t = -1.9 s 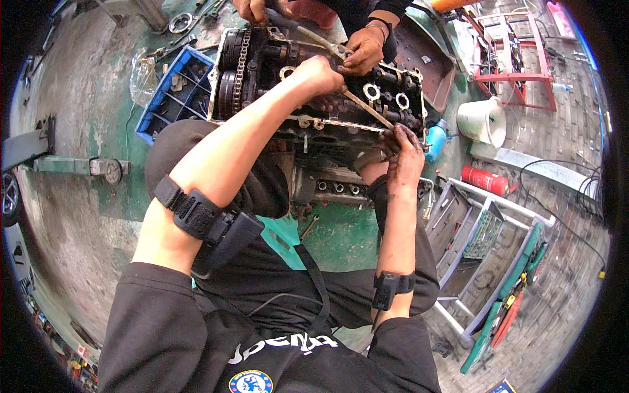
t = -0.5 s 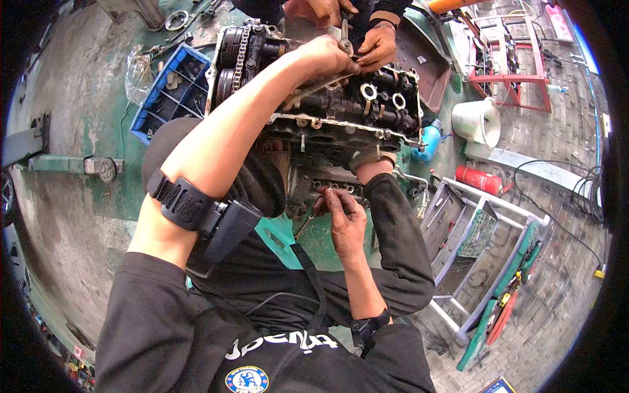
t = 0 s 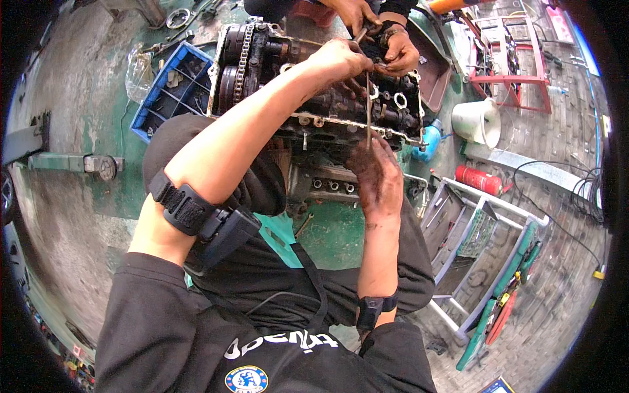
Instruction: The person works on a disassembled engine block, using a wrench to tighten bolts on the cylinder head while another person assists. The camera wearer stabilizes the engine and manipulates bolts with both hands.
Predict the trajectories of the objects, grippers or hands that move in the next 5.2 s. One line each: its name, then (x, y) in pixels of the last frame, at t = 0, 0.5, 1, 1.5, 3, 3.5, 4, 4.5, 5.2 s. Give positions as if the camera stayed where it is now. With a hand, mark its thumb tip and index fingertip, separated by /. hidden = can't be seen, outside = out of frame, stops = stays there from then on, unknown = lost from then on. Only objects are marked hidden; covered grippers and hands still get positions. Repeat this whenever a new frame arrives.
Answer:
left hand: (379, 66)/(369, 68) (357, 85)/(331, 73) (347, 91)/(327, 78) (346, 91)/(323, 76) (361, 68)/(349, 66) (347, 85)/(331, 74) (348, 88)/(331, 78) (340, 86)/(331, 80) (342, 88)/(328, 78)
right hand: (380, 143)/(370, 130) (395, 141)/(390, 135) (399, 139)/(395, 131) (398, 142)/(393, 134) (377, 136)/(366, 129) (381, 134)/(375, 128) (400, 129)/(394, 122) (406, 127)/(405, 119) (408, 124)/(407, 118)

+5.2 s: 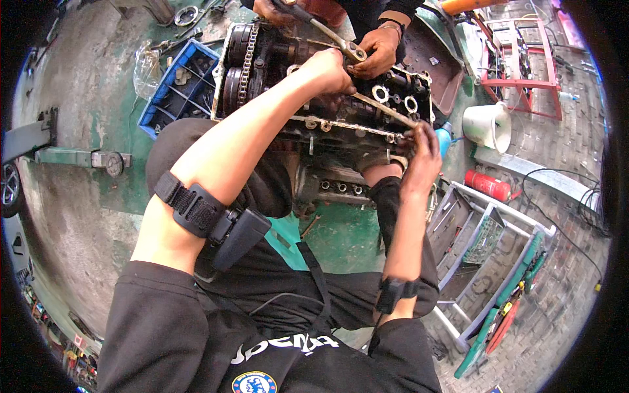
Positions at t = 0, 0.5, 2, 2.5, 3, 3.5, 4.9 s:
metal combination wrench: (381, 108) (315, 104) (382, 109) (377, 114) (377, 114) (383, 111) (385, 127)
left hand: (351, 91)/(337, 80) (354, 96)/(336, 79) (393, 76)/(377, 70) (361, 91)/(339, 76) (358, 92)/(339, 75) (352, 92)/(335, 81) (408, 96)/(397, 99)
right hand: (419, 130)/(418, 124) (337, 208)/(331, 208) (390, 148)/(385, 144) (408, 141)/(405, 138) (411, 140)/(407, 135) (420, 135)/(417, 127) (384, 159)/(375, 151)

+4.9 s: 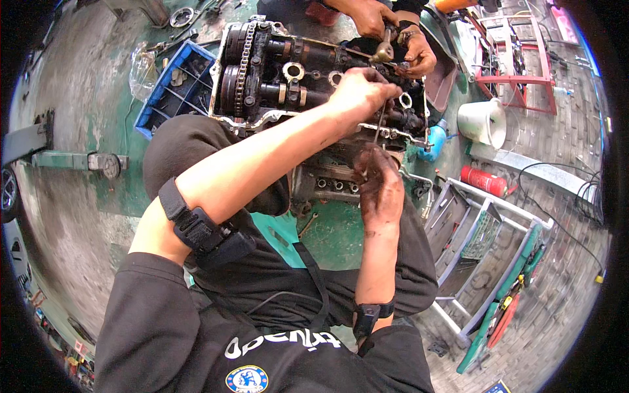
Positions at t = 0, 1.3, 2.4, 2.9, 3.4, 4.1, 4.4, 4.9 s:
metal combination wrench: (380, 122) (369, 110) (312, 112) (320, 109) (373, 127) (375, 106) (378, 103) (364, 113)
left hand: (402, 90)/(391, 94) (350, 86)/(334, 83) (352, 90)/(336, 88) (377, 75)/(376, 79) (363, 98)/(356, 103) (350, 84)/(342, 86) (347, 84)/(336, 84) (345, 87)/(328, 76)
right hand: (380, 154)/(370, 146) (402, 139)/(402, 131) (280, 228)/(277, 224) (342, 178)/(336, 167) (403, 146)/(400, 149) (411, 124)/(405, 118) (414, 122)/(411, 114) (382, 150)/(378, 145)

